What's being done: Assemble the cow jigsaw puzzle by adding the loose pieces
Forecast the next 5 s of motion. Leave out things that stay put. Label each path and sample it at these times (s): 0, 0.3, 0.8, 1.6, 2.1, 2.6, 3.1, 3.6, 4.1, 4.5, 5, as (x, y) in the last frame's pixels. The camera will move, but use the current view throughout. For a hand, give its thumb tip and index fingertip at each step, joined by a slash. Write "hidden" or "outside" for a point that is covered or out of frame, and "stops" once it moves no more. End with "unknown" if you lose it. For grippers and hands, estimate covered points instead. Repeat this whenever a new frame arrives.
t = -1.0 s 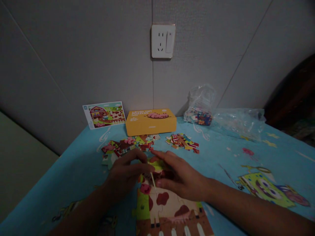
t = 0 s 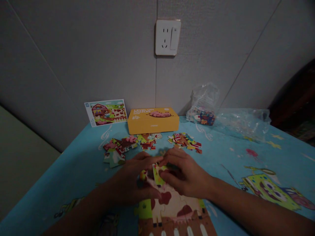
green puzzle piece with cream patch and blue back: (157, 174) (159, 165) (159, 161) (157, 163) (157, 164) (157, 162) (157, 161) (132, 161) (135, 166) stops
left hand: (159, 195)/(164, 161) (152, 175)/(158, 164) (151, 168)/(158, 149) (151, 170)/(154, 155) (151, 170)/(152, 156) (150, 170)/(153, 156) (151, 167)/(152, 154) (130, 171)/(129, 154) (132, 177)/(131, 158) (129, 163)/(129, 144) (123, 152)/(123, 139)
right hand: (163, 175)/(161, 171) (162, 174)/(159, 153) (165, 168)/(160, 148) (163, 173)/(160, 154) (163, 172)/(161, 155) (162, 171)/(161, 155) (163, 168)/(161, 154) (163, 170)/(159, 158) (164, 171)/(160, 162) (163, 171)/(159, 164) (163, 171)/(160, 165)

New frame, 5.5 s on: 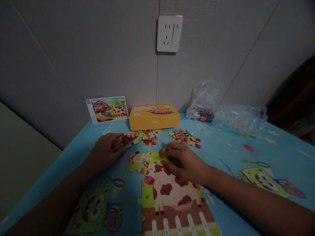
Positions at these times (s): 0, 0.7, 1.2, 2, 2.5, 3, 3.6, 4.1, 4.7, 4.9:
green puzzle piece with cream patch and blue back: (138, 161) (137, 163) (137, 159) (139, 154) (138, 156) (140, 156) (154, 160) stops
left hand: (127, 148)/(123, 135) (136, 170)/(141, 159) (134, 165)/(140, 156) (134, 159)/(140, 149) (135, 162)/(140, 150) (139, 160)/(143, 151) (146, 170)/(150, 154) (143, 168)/(147, 154) stops
right hand: (165, 163)/(162, 161) (178, 137)/(178, 132) (178, 139)/(175, 132) (174, 152)/(169, 151) (174, 152)/(169, 152) (165, 157)/(164, 156) (157, 162)/(167, 174) (157, 166)/(168, 176) (158, 169)/(166, 177) (159, 168)/(165, 173)

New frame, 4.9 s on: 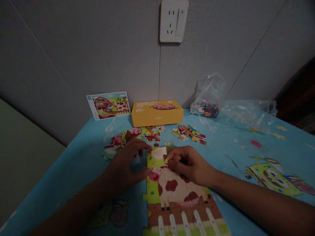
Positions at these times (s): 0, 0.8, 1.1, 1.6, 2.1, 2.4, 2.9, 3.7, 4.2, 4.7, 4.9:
green puzzle piece with cream patch and blue back: (157, 157) (157, 157) (157, 158) (156, 158) (157, 156) (157, 156) (153, 149) (179, 147) (173, 149) (172, 137) (171, 138)
left hand: (147, 164)/(150, 151) (148, 165)/(150, 151) (150, 167)/(151, 152) (152, 168)/(150, 153) (149, 166)/(149, 150) (150, 166)/(149, 149) (146, 158)/(145, 143) (149, 176)/(157, 164) (133, 141)/(134, 134) (127, 135)/(124, 127) (129, 133)/(127, 131)
right hand: (165, 165)/(170, 169) (164, 165)/(173, 169) (165, 167)/(170, 171) (166, 168)/(170, 172) (163, 167)/(169, 170) (163, 167)/(169, 171) (169, 145)/(170, 150) (179, 144)/(178, 143) (175, 147)/(168, 140) (177, 138)/(172, 131) (175, 140)/(172, 136)

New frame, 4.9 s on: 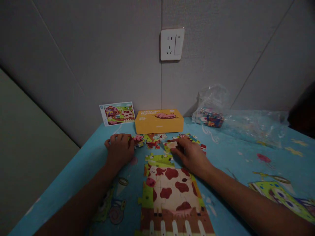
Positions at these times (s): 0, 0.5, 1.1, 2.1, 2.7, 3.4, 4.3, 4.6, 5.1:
green puzzle piece with cream patch and blue back: (170, 146) (166, 143) (164, 144) (167, 143) (169, 141) (163, 147) stops
brown and green puzzle piece: hidden (129, 143) (134, 148) (139, 149) stops
green puzzle piece with blue patch: hidden hidden hidden hidden hidden hidden (187, 140) (152, 170) (148, 155)
left hand: (132, 139)/(130, 137) (138, 145)/(136, 136) (129, 138)/(132, 132) (134, 146)/(132, 139) (138, 150)/(141, 140) (139, 158)/(142, 142) (138, 152)/(140, 140) (152, 170)/(156, 152) (143, 154)/(147, 146)
right hand: (174, 148)/(171, 144) (174, 144)/(172, 144) (175, 147)/(174, 146) (175, 146)/(173, 138) (179, 146)/(175, 138) (171, 161)/(166, 157) (182, 143)/(182, 134) (154, 191)/(146, 164) (181, 146)/(183, 136)

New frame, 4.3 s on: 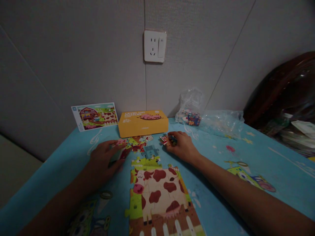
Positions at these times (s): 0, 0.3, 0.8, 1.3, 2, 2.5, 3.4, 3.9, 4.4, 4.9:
partly assembled cow puzzle: (161, 199) (161, 199) (161, 199) (161, 199) (161, 199) (161, 199) (161, 199) (161, 199) (151, 211) (150, 212)
green puzzle piece with blue patch: (172, 140) (139, 176) (134, 160) (146, 181) (140, 179) (114, 146) (109, 151) stops
red striped puzzle piece: (165, 140) (165, 140) (169, 141) (146, 168) (144, 169) (121, 141) (115, 142) stops
green puzzle piece with small sheep: hidden (165, 141) (165, 141) (165, 141) (165, 141) (165, 141) (162, 152) (162, 160) (158, 169) (158, 169)
left hand: (123, 158)/(124, 145) (139, 176)/(143, 155) (129, 160)/(133, 151) (137, 176)/(140, 176) (134, 173)/(139, 164) (113, 146)/(109, 143) outside/(157, 178) (142, 222)/(152, 175) (139, 202)/(150, 175) (137, 199)/(148, 173)
right hand: (168, 144)/(168, 135) (143, 199)/(133, 171) (167, 147)/(168, 136) (147, 173)/(151, 177) (147, 175)/(145, 166) (166, 145)/(168, 139) (169, 149)/(164, 148) (165, 152)/(161, 153) (160, 163)/(158, 164) (162, 163)/(164, 165)

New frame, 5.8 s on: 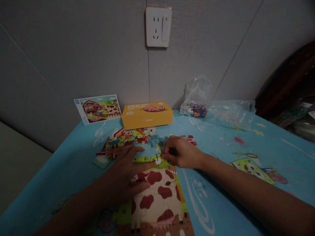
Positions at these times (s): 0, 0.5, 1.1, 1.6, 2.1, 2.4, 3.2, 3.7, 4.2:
partly assembled cow puzzle: (155, 200) (155, 200) (155, 200) (155, 200) (155, 200) (157, 194) (164, 188) (166, 190) (166, 190)
green puzzle piece with small sheep: (162, 161) (162, 161) (162, 162) (162, 162) (162, 162) (163, 157) (167, 153) stops
left hand: (143, 180)/(156, 166) (143, 179)/(155, 166) (143, 180)/(156, 164) (143, 180)/(156, 165) (137, 160)/(145, 156) (133, 154)/(140, 151) (136, 160)/(141, 160) (139, 160)/(143, 162) (139, 161)/(142, 160)
right hand: (164, 156)/(166, 157) (163, 157)/(167, 157) (163, 164)/(166, 157) (162, 165)/(165, 156) (165, 156)/(166, 155) (168, 149)/(166, 150) (173, 144)/(169, 146) (168, 145)/(163, 140) (161, 146)/(157, 140)

